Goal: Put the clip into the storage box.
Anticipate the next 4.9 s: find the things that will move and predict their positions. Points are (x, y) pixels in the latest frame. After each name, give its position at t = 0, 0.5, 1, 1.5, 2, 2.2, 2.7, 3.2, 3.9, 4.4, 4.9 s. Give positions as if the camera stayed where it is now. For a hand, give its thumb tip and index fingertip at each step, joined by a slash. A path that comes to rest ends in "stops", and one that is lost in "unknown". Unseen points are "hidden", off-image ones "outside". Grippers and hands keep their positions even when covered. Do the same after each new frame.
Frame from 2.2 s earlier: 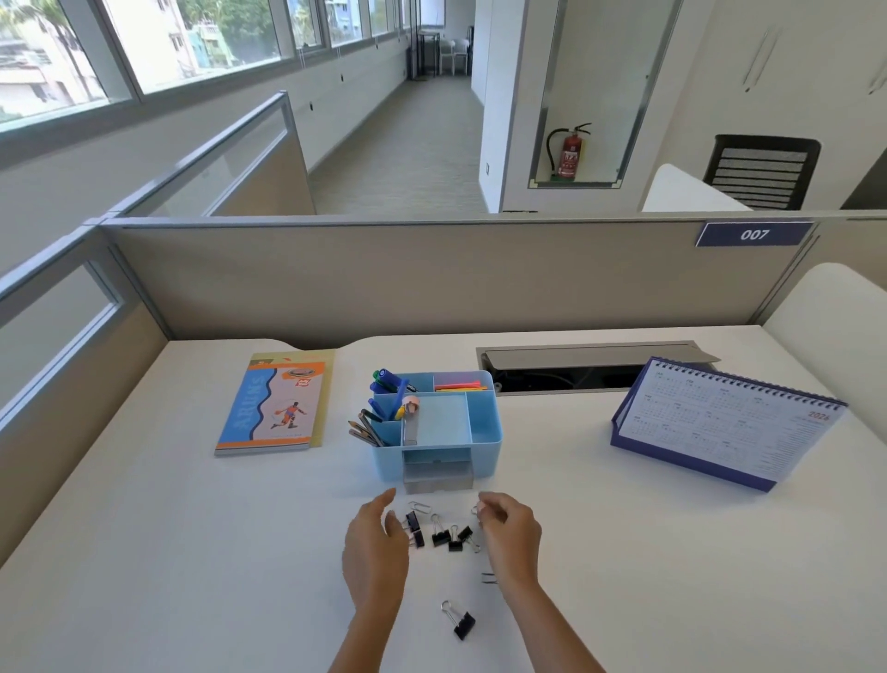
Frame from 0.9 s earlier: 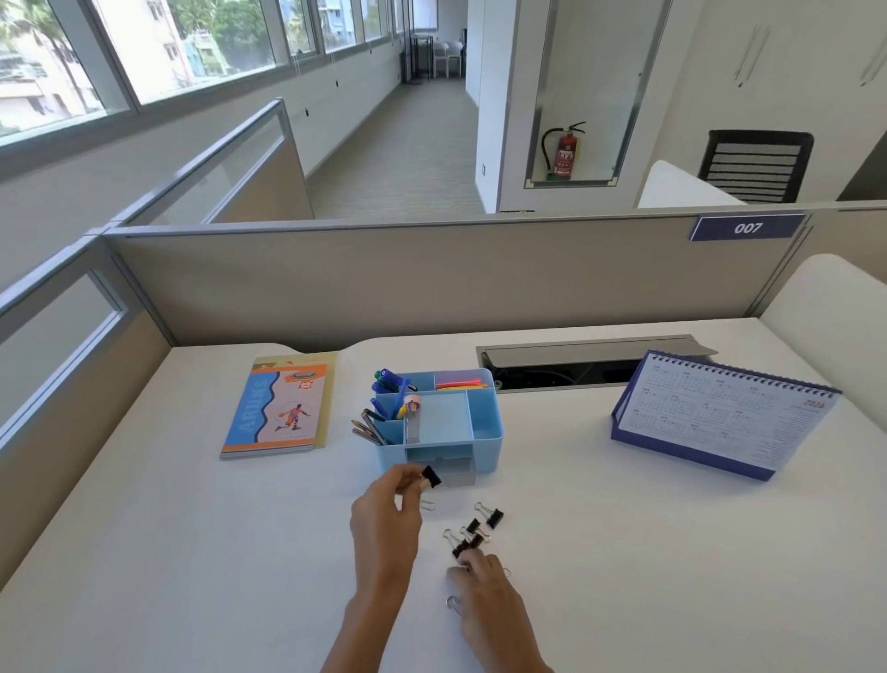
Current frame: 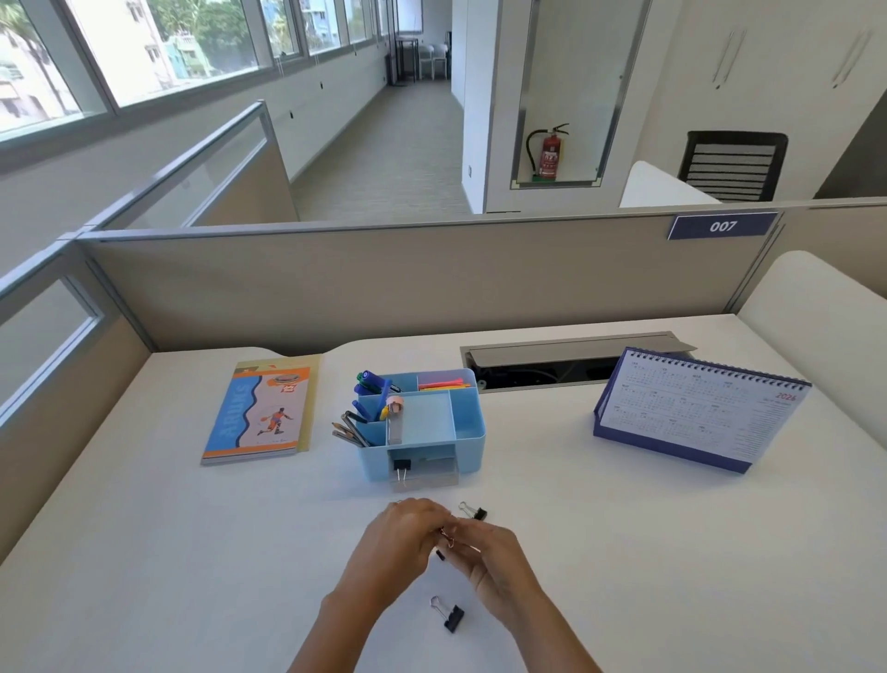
black binder clip: (443, 536) (410, 468) hidden hidden hidden hidden hidden hidden hidden hidden hidden
black binder clip: (441, 554) (441, 554) (450, 562) (451, 565) (422, 492) (412, 492) (423, 491) hidden hidden hidden hidden
black binder clip: hidden hidden hidden hidden (469, 555) (469, 555) (467, 551) (465, 564) (418, 460) (420, 452) (420, 452)
black binder clip: hidden hidden hidden hidden hidden hidden hidden hidden hidden (461, 509) (434, 459)
left hand: (438, 524)/(462, 515) (408, 465)/(412, 451) (413, 473)/(420, 455) (450, 549)/(457, 529) (422, 476)/(420, 464) (410, 474)/(410, 463) (410, 469)/(410, 448) (464, 566)/(465, 524) (414, 464)/(414, 445) (446, 532)/(448, 510) (429, 491)/(429, 469)
right hand: (447, 537)/(438, 532) (455, 533)/(438, 529) (471, 582)/(458, 579) (451, 542)/(450, 537) (471, 546)/(469, 531) (467, 576)/(465, 562) (484, 551)/(477, 544) (465, 549)/(470, 546) (453, 594)/(456, 573) (466, 513)/(458, 505) (482, 515)/(482, 509)

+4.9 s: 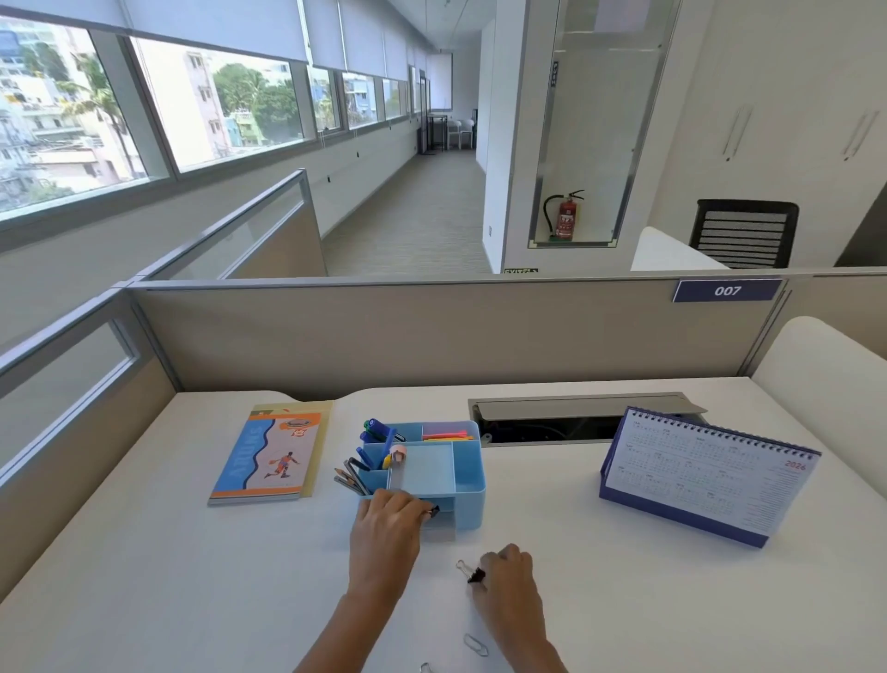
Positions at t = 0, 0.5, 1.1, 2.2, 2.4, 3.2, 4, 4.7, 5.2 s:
clear plastic drawer: (439, 520) (439, 520) (439, 520) (439, 520) (439, 520) (439, 520) (416, 508) stops
black binder clip: (475, 574) (441, 576) (424, 514) (430, 521) (430, 521) (430, 521) hidden hidden hidden
black binder clip: (427, 667) (427, 667) hidden (456, 585) (436, 589) (407, 522) hidden hidden hidden
left hand: (426, 544)/(427, 521) (437, 593)/(444, 572) (411, 543)/(418, 509) (428, 627)/(432, 589) (424, 593)/(439, 580) (393, 541)/(400, 519) (389, 532)/(385, 491) (380, 521)/(388, 471) (380, 527)/(387, 472)
right hand: (479, 574)/(481, 568) (446, 583)/(435, 592) outside (455, 588)/(454, 577) (434, 594)/(448, 570) (478, 572)/(477, 575) (431, 513)/(439, 489) (425, 539)/(430, 530) (425, 536)/(418, 532)

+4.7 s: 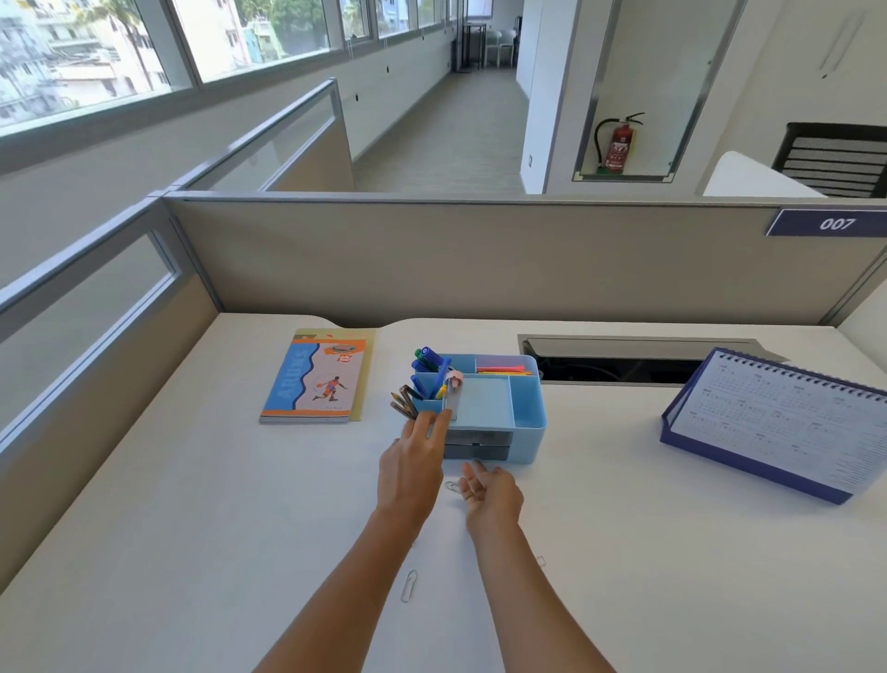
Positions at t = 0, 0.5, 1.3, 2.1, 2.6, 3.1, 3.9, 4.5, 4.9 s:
clear plastic drawer: (477, 452) (475, 452) (477, 472) stops
silver paper clip: (453, 486) (453, 486) hidden (452, 518) (461, 483) (479, 452) (485, 467) stops
silver paper clip: (409, 535) (409, 535) (409, 535) (409, 535) (409, 535) (409, 535) (421, 507) (476, 459) hidden
left hand: (434, 450)/(443, 401) (434, 455)/(442, 402) (406, 558)/(423, 502) (437, 553)/(447, 538) (448, 509)/(455, 489) (395, 548)/(399, 529) (423, 500)/(417, 502) (473, 461)/(479, 446) (454, 511)/(463, 504)
right hand: (478, 471)/(481, 462) (477, 468)/(469, 463) (465, 510)/(465, 495) (456, 526)/(453, 511) (463, 480)/(462, 472) (486, 458)/(481, 450) (455, 567)/(438, 548) (466, 648)/(465, 596) (485, 563)/(476, 537)

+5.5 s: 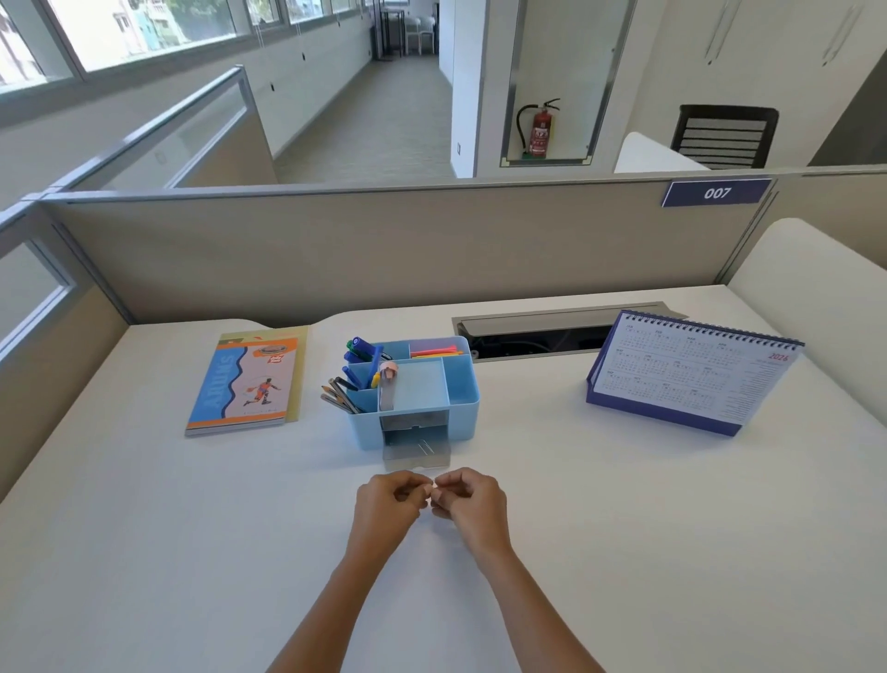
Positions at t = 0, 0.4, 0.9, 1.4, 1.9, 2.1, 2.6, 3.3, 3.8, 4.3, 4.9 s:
silver paper clip: (431, 488) (402, 440) hidden hidden hidden hidden hidden hidden hidden hidden hidden
silver paper clip: (470, 536) (470, 536) (470, 536) (470, 536) (470, 536) (470, 536) (470, 536) (485, 559) (474, 526) (458, 498) hidden
left hand: (426, 489)/(433, 486) (397, 437)/(393, 432) (387, 429)/(385, 425) (442, 509)/(452, 500) (401, 454)/(404, 444) (391, 450)/(393, 440) (391, 450)/(395, 444) (386, 446)/(387, 435) (461, 535)/(467, 521) (438, 487)/(446, 487) (387, 438)/(388, 431)
right hand: (436, 495)/(433, 488) (454, 490)/(441, 480) (485, 522)/(471, 519) (452, 504)/(452, 507) (479, 652)/(456, 602) outside/(464, 613) (452, 573)/(452, 550) (475, 551)/(475, 541) (485, 524)/(479, 510) (494, 514)/(482, 508) (497, 511)/(486, 506)

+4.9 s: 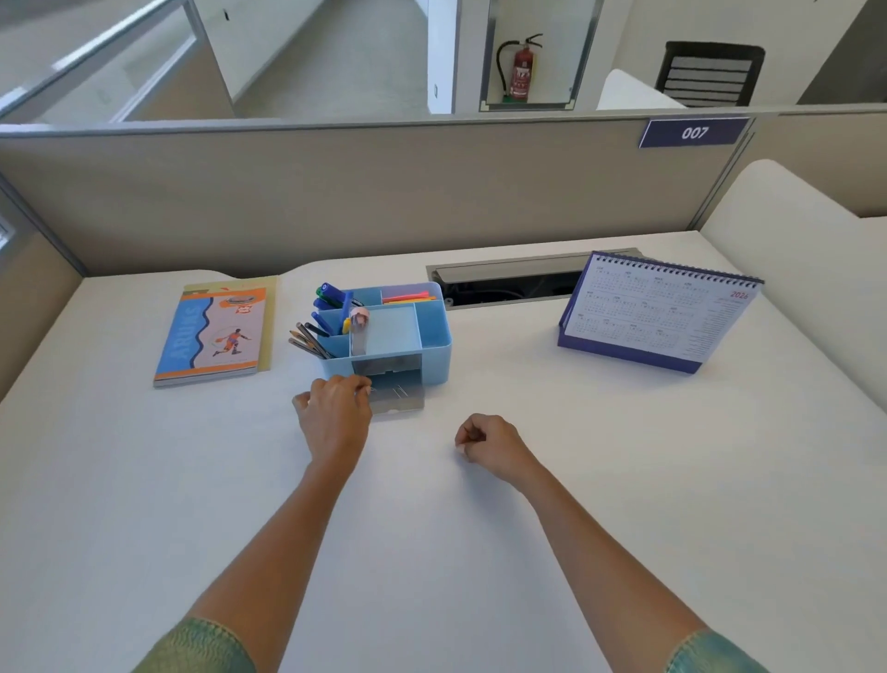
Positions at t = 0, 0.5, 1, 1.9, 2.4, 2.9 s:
light blue desk organizer: (385, 339) (385, 339) (385, 342) (371, 289) (365, 263) (365, 262)
clear plastic drawer: (387, 365) (387, 365) (387, 365) (374, 314) (368, 285) (367, 285)
clear plastic drawer: (396, 395) (396, 395) (389, 394) (374, 327) (370, 300) (369, 300)
left hand: (360, 385)/(362, 378) (359, 404)/(345, 382) (370, 408)/(315, 369) (345, 328)/(315, 325) (337, 299)/(309, 293) (348, 312)/(311, 300)
right hand: (468, 450)/(458, 445) (453, 436)/(458, 425) (396, 401)/(450, 345) (392, 325)/(425, 302) (387, 295)/(417, 275) (393, 305)/(424, 285)

